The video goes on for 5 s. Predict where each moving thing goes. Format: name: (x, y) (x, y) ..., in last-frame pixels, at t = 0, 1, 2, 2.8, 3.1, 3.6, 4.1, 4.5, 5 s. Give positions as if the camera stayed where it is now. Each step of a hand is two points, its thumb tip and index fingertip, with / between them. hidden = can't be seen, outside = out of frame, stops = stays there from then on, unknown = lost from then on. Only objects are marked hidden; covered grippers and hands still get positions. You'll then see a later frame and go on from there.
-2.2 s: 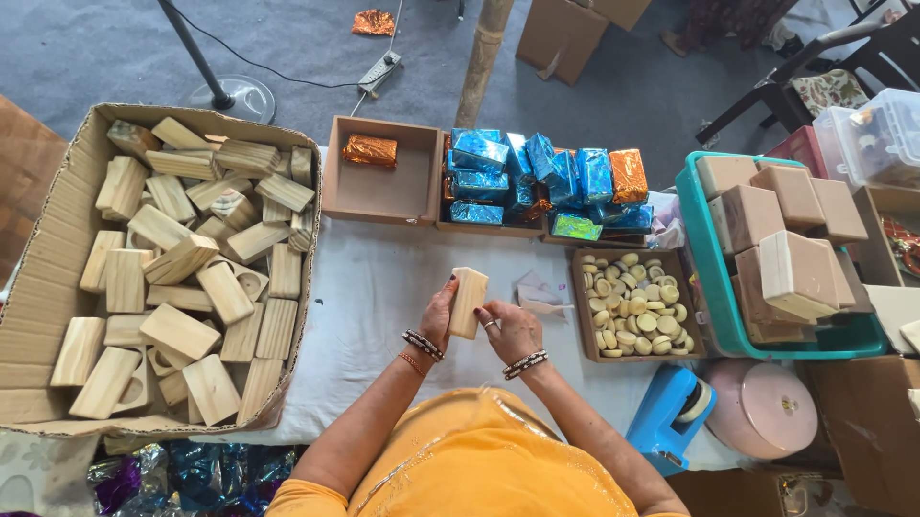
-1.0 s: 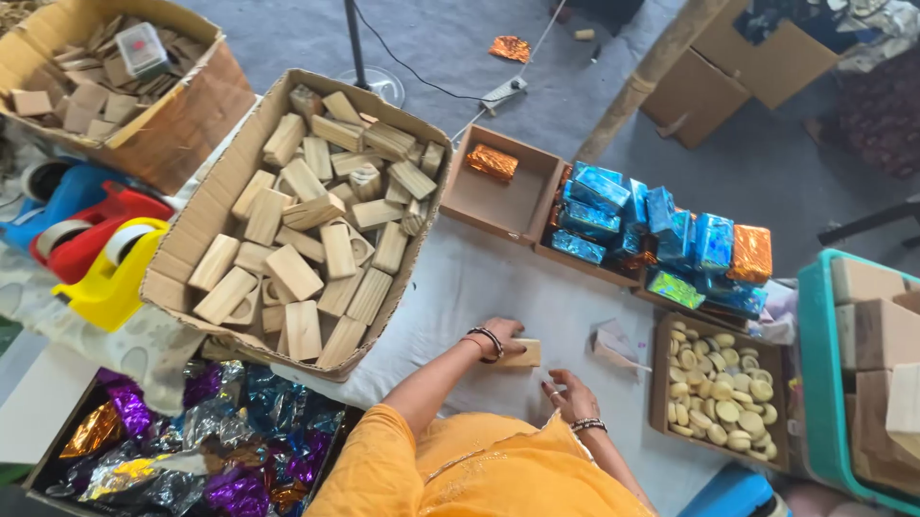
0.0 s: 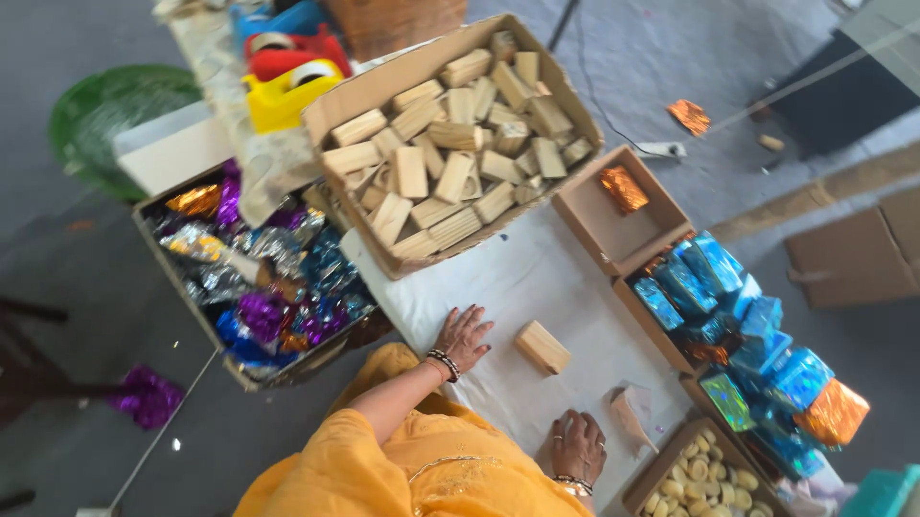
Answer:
blue and silver foil sheet: hidden hidden hidden hidden hidden hidden hidden (314, 254) (310, 230)
crumpled silver foil scrap with brown tape: hidden hidden hidden hidden hidden hidden hidden (228, 245) (209, 242)
small purple and silver foil scrap: hidden hidden (259, 199) (259, 167) (281, 182) hidden hidden hidden hidden
left hand: (486, 346)/(489, 322) (241, 238)/(242, 236) (280, 214)/(270, 210) (294, 212)/(272, 184) (305, 230)/(280, 202) (266, 257)/(266, 249) (244, 221)/(234, 215) (307, 264)/(309, 252) (250, 246)/(259, 248)
right hand: (558, 424)/(572, 411) (509, 368)/(526, 359) (509, 366)/(525, 357) (509, 353)/(527, 349) (470, 310)/(477, 305) (464, 348)/(471, 343) (467, 352)/(475, 348) (472, 345)/(480, 339) (377, 298)/(371, 286)

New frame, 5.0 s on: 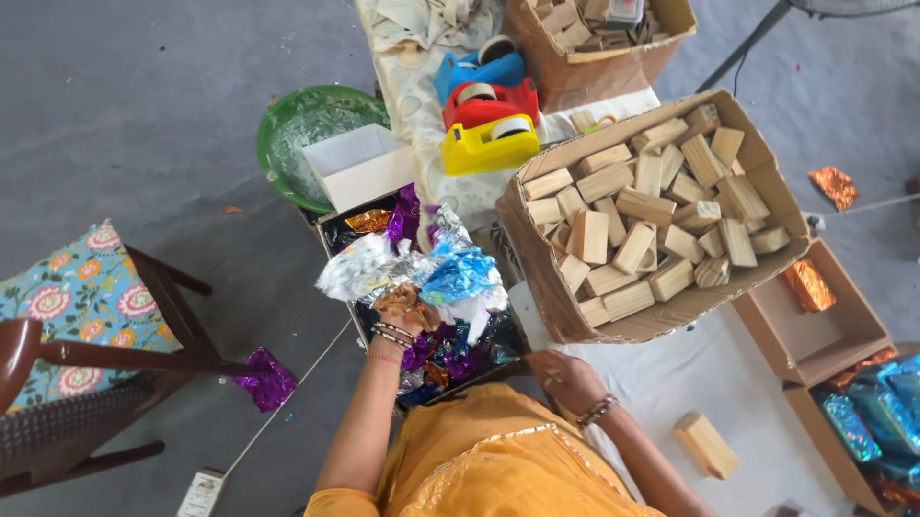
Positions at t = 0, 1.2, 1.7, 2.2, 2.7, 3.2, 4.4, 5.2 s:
blue and silver foil sheet: (460, 276) (526, 295) (525, 299) (520, 303) (505, 305) (518, 306) (526, 323) (519, 313)
crumpled silver foil scrap with brown tape: (368, 270) (425, 262) (429, 266) (416, 282) (405, 240) (431, 246) (478, 275) (471, 270)
left hand: (402, 280)/(410, 285) (461, 284)/(479, 283) (439, 270)/(433, 258) (474, 298)/(479, 281) (438, 269)/(435, 281) (447, 271)/(441, 280) (480, 270)/(423, 223) (481, 273)/(478, 266)
right hand: (539, 376)/(531, 359) (570, 303)/(558, 287) (581, 311)/(569, 288) (547, 309)/(552, 300) (573, 293)/(566, 282) (593, 285)/(586, 275) (545, 297)/(548, 288) (536, 312)/(541, 298)

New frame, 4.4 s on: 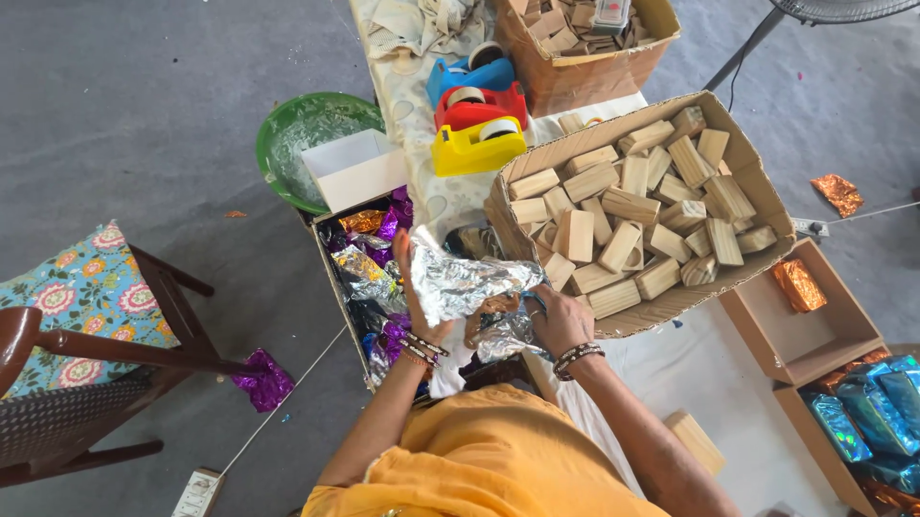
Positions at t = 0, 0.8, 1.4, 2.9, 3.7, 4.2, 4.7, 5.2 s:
blue and silver foil sheet: (509, 327) (504, 319) (508, 318) (552, 310) (551, 347) (498, 348) (542, 363) (640, 416)
crumpled silver foil scrap with brown tape: (460, 280) (457, 277) (413, 265) (440, 265) (412, 256) (390, 248) (415, 240) (379, 226)
left hand: (463, 275)/(407, 230) (466, 280)/(463, 274) (409, 249)/(411, 243) (423, 267)/(424, 263) (516, 317)/(498, 294) (484, 270)/(453, 253) (420, 277)/(417, 277) (410, 285)/(400, 273)
right hand: (529, 303)/(532, 294) (521, 318)/(526, 305) (551, 311)/(550, 301) (608, 311)/(609, 294) (596, 328)/(584, 314) (540, 362)/(531, 363) (593, 360)/(586, 352) (687, 396)/(677, 389)

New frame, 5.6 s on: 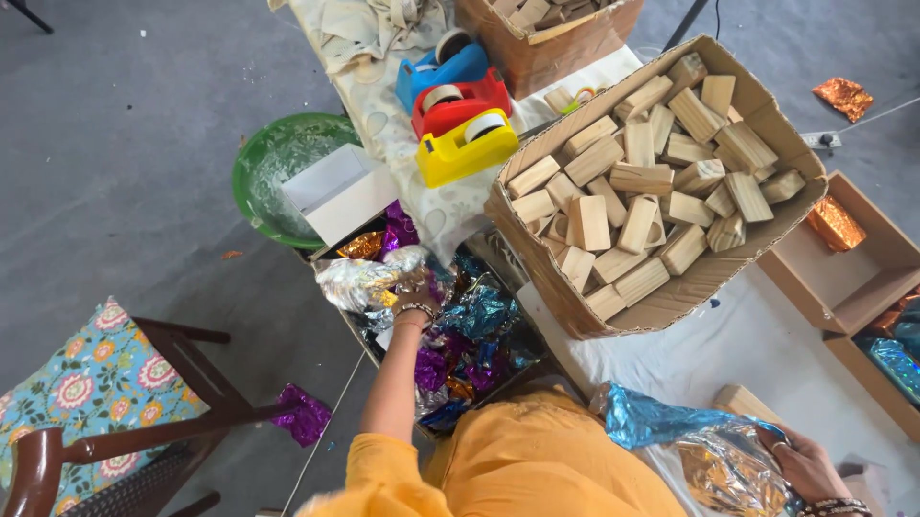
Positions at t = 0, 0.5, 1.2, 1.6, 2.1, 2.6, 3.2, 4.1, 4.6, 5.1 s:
blue and silver foil sheet: (697, 448) (677, 425) (686, 424) (685, 462) (694, 448) (690, 460) (669, 411) (675, 417) stops
crumpled silver foil scrap with brown tape: (359, 281) (328, 295) (329, 306) stops
left hand: (436, 298)/(430, 275) (417, 268)/(410, 255) (596, 444)/(669, 378) (668, 380)/(664, 385) (669, 364)/(662, 348) (680, 405)/(688, 405) (663, 450)/(709, 422) (657, 450)/(696, 398) stops
right hand: (771, 437)/(755, 427) (739, 410)/(727, 402) (749, 428)/(734, 422) (755, 503)/(754, 491) (753, 485)/(748, 482) (742, 487)/(743, 477) (779, 455)/(773, 454) (790, 492)/(781, 491) (746, 430)/(746, 433) (739, 428)/(746, 429)

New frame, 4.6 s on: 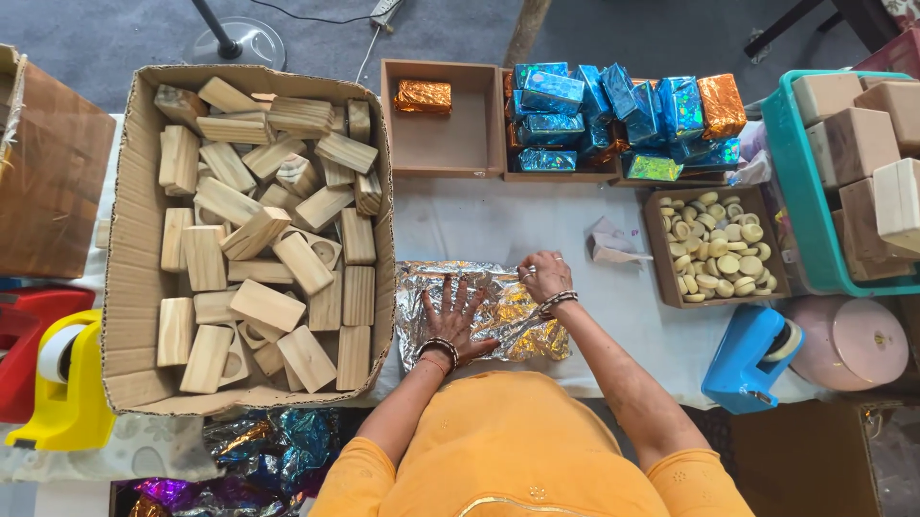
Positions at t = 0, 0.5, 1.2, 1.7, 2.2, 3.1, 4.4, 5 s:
blue and silver foil sheet: (483, 313) (482, 312) (481, 308) (473, 303) (478, 300) (473, 310) (506, 287) (500, 295)
strip of clear tape: hidden hidden (599, 257) (639, 339) (626, 346) hidden hidden hidden
left hand: (497, 345)/(481, 287) (496, 345)/(480, 287) (495, 344)/(478, 288) (490, 340)/(474, 286) (494, 339)/(476, 285) (494, 349)/(476, 296) (521, 297)/(507, 266) (485, 308)/(475, 280)
right hand: (521, 269)/(523, 268) (516, 273)/(520, 268) (577, 262)/(579, 261) (656, 333)/(647, 334) (629, 371)/(641, 359) (563, 313)/(560, 303) (565, 304)/(567, 279) (551, 327)/(544, 303)

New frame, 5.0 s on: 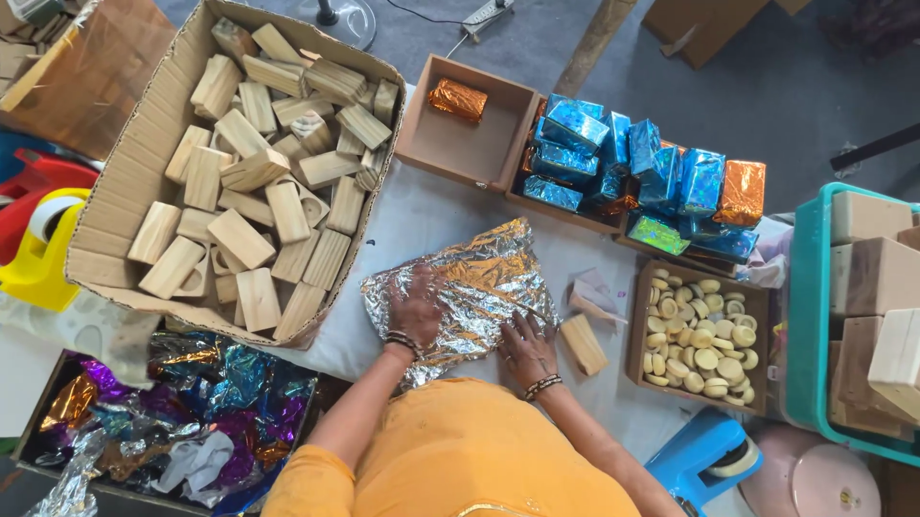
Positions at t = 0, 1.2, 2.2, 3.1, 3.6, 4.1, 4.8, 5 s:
plain wooden block: (584, 345) (584, 345) hidden (472, 302) (464, 309) (463, 309) (463, 309) (471, 302)
blue and silver foil sheet: (463, 299) (455, 289) (472, 291) (475, 282) (475, 282) (475, 282) (475, 282) (471, 265)
left hand: (445, 306)/(445, 276) (491, 348)/(482, 346) (457, 350)/(463, 314) (455, 329)/(443, 285) (451, 329)/(454, 286) (452, 329)/(454, 294) (454, 349)/(456, 343) (454, 304)/(454, 300)
right hand: (499, 346)/(501, 320) (478, 308)/(481, 295) (544, 327)/(547, 301) (479, 321)/(483, 283) (474, 330)/(476, 291) (473, 329)/(474, 293) (485, 321)/(480, 298) (491, 311)/(485, 298)

